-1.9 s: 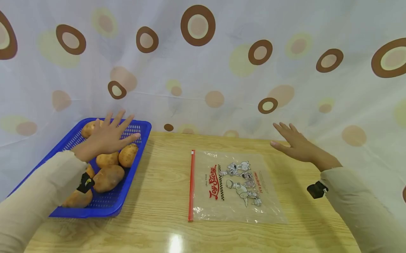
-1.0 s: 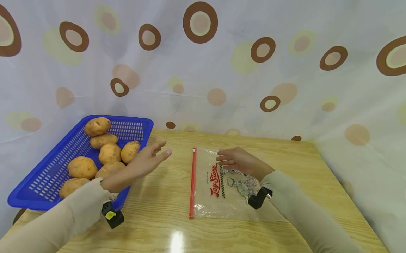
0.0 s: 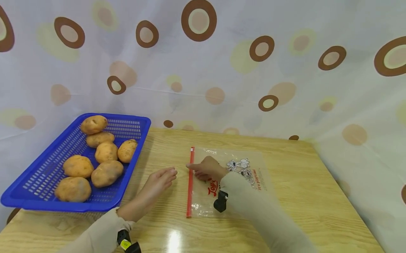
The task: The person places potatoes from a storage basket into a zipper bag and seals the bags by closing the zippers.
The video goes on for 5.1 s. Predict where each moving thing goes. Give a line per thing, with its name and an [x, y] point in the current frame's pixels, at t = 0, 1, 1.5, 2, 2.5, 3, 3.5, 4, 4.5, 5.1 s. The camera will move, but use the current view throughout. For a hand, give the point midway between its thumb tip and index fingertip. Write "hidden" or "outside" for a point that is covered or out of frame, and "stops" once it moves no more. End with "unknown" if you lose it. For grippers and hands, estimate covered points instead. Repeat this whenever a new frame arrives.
clear zipper bag with red zip: [231, 183] [232, 183] [233, 183] [234, 179] [233, 175] [231, 173] [230, 173] [230, 173] [228, 171] [216, 155]
left hand: [181, 168] [183, 169] [185, 166] [185, 156] [191, 135] [201, 133] [205, 135] [208, 137] [203, 139] [183, 127]
right hand: [196, 168] [200, 170] [203, 163] [209, 146] [212, 137] [212, 135] [210, 136] [210, 137] [214, 136] [233, 128]

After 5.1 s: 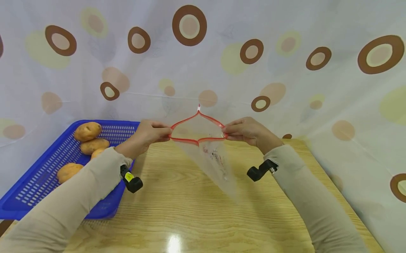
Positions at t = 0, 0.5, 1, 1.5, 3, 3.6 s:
left hand: [178, 130] [172, 126] [176, 125] [181, 127] [185, 132] [140, 111]
right hand: [227, 129] [237, 131] [236, 128] [226, 124] [222, 124] [222, 124]

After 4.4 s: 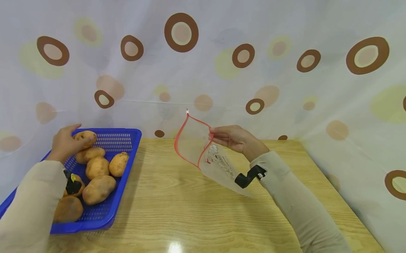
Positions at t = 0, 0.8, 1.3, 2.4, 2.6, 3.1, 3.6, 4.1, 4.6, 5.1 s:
lumpy yellow potato: [84, 139] [85, 139] [85, 140] [138, 119] [158, 123] [180, 138] [189, 144] [205, 168] [213, 171] [216, 166]
left hand: [97, 129] [98, 136] [95, 139] [143, 114] [161, 119] [183, 134] [185, 134] [174, 137] [179, 152] [183, 138]
right hand: [216, 130] [215, 131] [214, 131] [210, 130] [210, 130] [211, 130] [211, 130] [212, 129] [214, 128] [225, 120]

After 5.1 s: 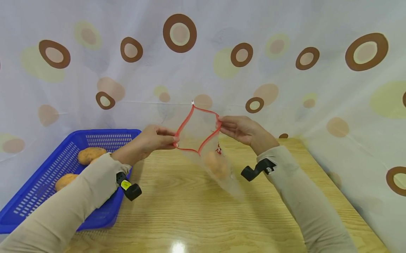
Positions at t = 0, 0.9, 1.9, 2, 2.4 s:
lumpy yellow potato: [216, 164] [211, 175] [215, 172] stops
left hand: [183, 137] [181, 130] [179, 134] [178, 133] [152, 123]

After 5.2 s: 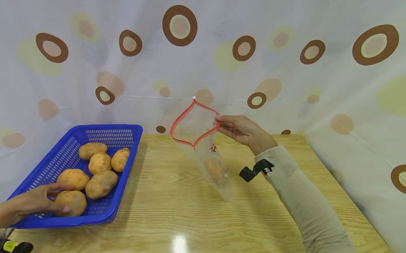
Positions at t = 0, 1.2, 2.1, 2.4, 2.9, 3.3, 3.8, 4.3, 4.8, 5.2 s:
oval yellow-brown potato: [70, 203] [70, 198] [126, 136] [146, 123] [175, 118] [184, 130] [189, 136] [211, 166] stops
left hand: [81, 194] [77, 189] [127, 131] [150, 118] [178, 115] [190, 123] [196, 128] [188, 125] [167, 124] [144, 131]

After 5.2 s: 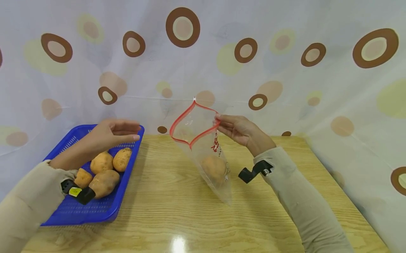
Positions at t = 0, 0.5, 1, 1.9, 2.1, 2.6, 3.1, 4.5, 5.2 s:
potato with dark patches: [104, 183] [104, 183] [104, 183] [105, 183] [105, 183] [106, 182] [106, 181] [139, 125] [171, 114]
left hand: [147, 131] [121, 149] [113, 168] [113, 178] [113, 179] [114, 179] [113, 177] [144, 123] [174, 113]

